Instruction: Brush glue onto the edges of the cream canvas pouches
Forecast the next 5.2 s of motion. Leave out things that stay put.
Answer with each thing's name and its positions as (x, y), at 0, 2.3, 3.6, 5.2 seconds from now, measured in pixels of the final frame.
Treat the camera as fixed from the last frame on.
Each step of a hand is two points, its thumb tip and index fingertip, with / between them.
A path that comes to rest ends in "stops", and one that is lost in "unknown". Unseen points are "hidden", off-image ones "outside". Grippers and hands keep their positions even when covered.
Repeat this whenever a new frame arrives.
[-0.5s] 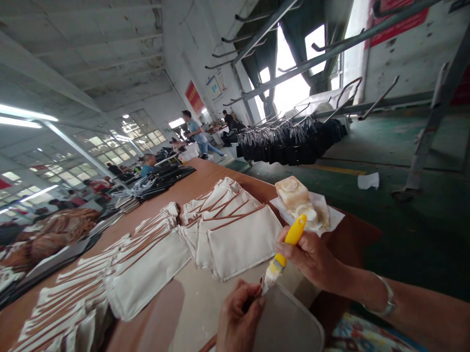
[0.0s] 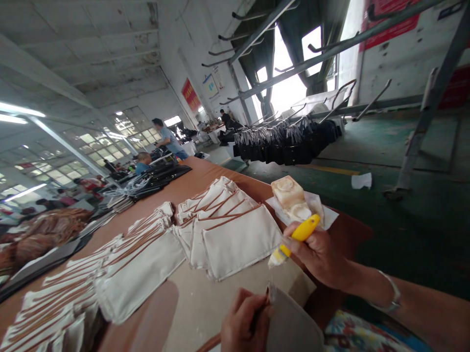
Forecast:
yellow-handled glue brush: (294, 241) (309, 223) (318, 207) hidden
cream canvas pouch with brown trim: (283, 328) (145, 275) stops
cream canvas pouch with brown trim: (241, 242) (241, 242) (247, 245) (259, 269)
left hand: (269, 307)/(271, 304) (191, 237)/(189, 232) (254, 216)/(256, 217) (280, 238)/(276, 233)
right hand: (283, 242)/(287, 250) (314, 209)/(315, 221) (318, 208)/(314, 211) unknown

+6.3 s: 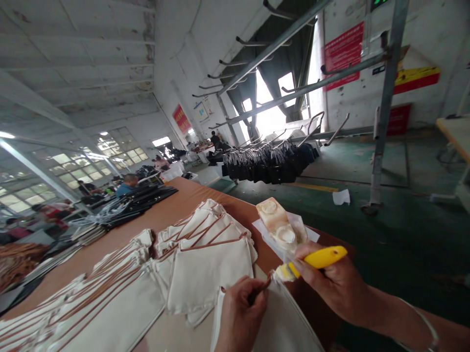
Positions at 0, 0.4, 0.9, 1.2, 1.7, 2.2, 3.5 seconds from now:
yellow-handled glue brush: (308, 262) (311, 247) (317, 276) (310, 281) (356, 217) (301, 247) (266, 264)
cream canvas pouch with brown trim: (268, 323) (270, 331) (266, 350) outside outside outside (272, 345)
left hand: (265, 293)/(273, 296) (273, 309)/(276, 308) (280, 339)/(279, 340) (280, 345)/(278, 347) (227, 318)/(227, 309) (193, 337)/(196, 346) (253, 312)/(261, 316)
right hand: (295, 260)/(294, 267) (300, 244)/(301, 253) (306, 262)/(312, 271) (304, 269)/(312, 283) (352, 205)/(354, 215) (299, 238)/(308, 251) (259, 262)/(264, 268)

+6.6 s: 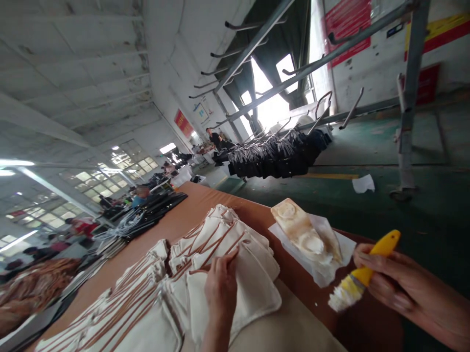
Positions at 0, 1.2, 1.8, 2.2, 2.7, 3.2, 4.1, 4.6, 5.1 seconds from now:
yellow-handled glue brush: (366, 271) (322, 231) (340, 247) (347, 265) (331, 297) (344, 285) outside outside (467, 277)
cream canvas pouch with brown trim: (235, 295) (255, 307) (259, 321) outside outside outside outside outside outside
left hand: (233, 261)/(235, 260) (267, 274)/(268, 269) (268, 282)/(266, 286) (280, 322)/(279, 326) (289, 335)/(292, 342) (292, 338)/(292, 349) outside (263, 320)/(248, 329) outside
right hand: (363, 253)/(361, 263) (316, 233)/(317, 238) (335, 254)/(333, 257) (336, 264)/(336, 268) (313, 299)/(320, 306) (323, 289)/(327, 297) outside outside (441, 242)/(450, 262)

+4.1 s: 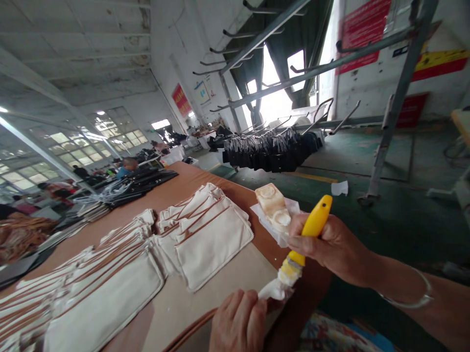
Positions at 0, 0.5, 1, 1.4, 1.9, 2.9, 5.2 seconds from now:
yellow-handled glue brush: (305, 242) (363, 213) (350, 213) (300, 230) (290, 235) (291, 231) hidden
cream canvas pouch with brown trim: (246, 323) (233, 284) (248, 330) (260, 314) (266, 312) (274, 321) (122, 282)
left hand: (261, 304)/(264, 310) (233, 241)/(221, 246) (143, 290)/(159, 302) (250, 272)/(249, 277) (256, 277)/(257, 275) (273, 293)/(274, 297) (221, 215)/(219, 215)
right hand: (287, 247)/(299, 258) (355, 195)/(360, 209) (344, 195)/(345, 207) (294, 221)/(300, 229) (284, 230)/(289, 236) (282, 228)/(285, 236) unknown

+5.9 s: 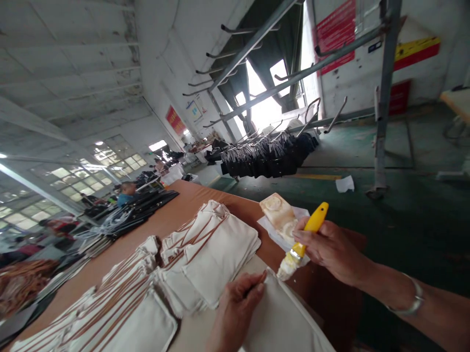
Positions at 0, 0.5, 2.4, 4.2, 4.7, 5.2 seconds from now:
yellow-handled glue brush: (304, 241) (309, 258) (344, 252) (298, 221) (315, 227) (321, 225)
cream canvas pouch with brown trim: (275, 321) (291, 342) outside hidden (267, 314) (266, 330)
left hand: (264, 283)/(270, 281) (280, 310)/(288, 300) (159, 346)/outside unknown
right hand: (296, 232)/(300, 239) (294, 255)/(302, 267) (334, 237)/(346, 254) (293, 221)/(297, 225) (306, 225)/(309, 230) (309, 226)/(312, 230)

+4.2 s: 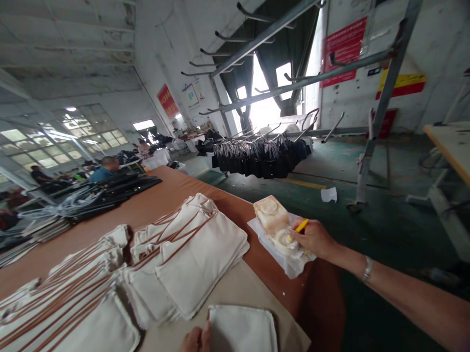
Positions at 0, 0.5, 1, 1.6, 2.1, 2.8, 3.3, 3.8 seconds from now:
yellow-handled glue brush: (297, 231) (316, 240) (326, 240) (280, 288) (287, 296) (300, 290) (308, 301) (300, 320)
cream canvas pouch with brown trim: hidden (249, 332) outside outside outside outside outside outside
right hand: (292, 230)/(295, 235) (306, 237)/(307, 242) (313, 240)/(314, 244) (270, 289)/(276, 298) (270, 302)/(274, 310) (284, 290)/(289, 300) (295, 309)/(303, 317) (297, 335)/(305, 334)

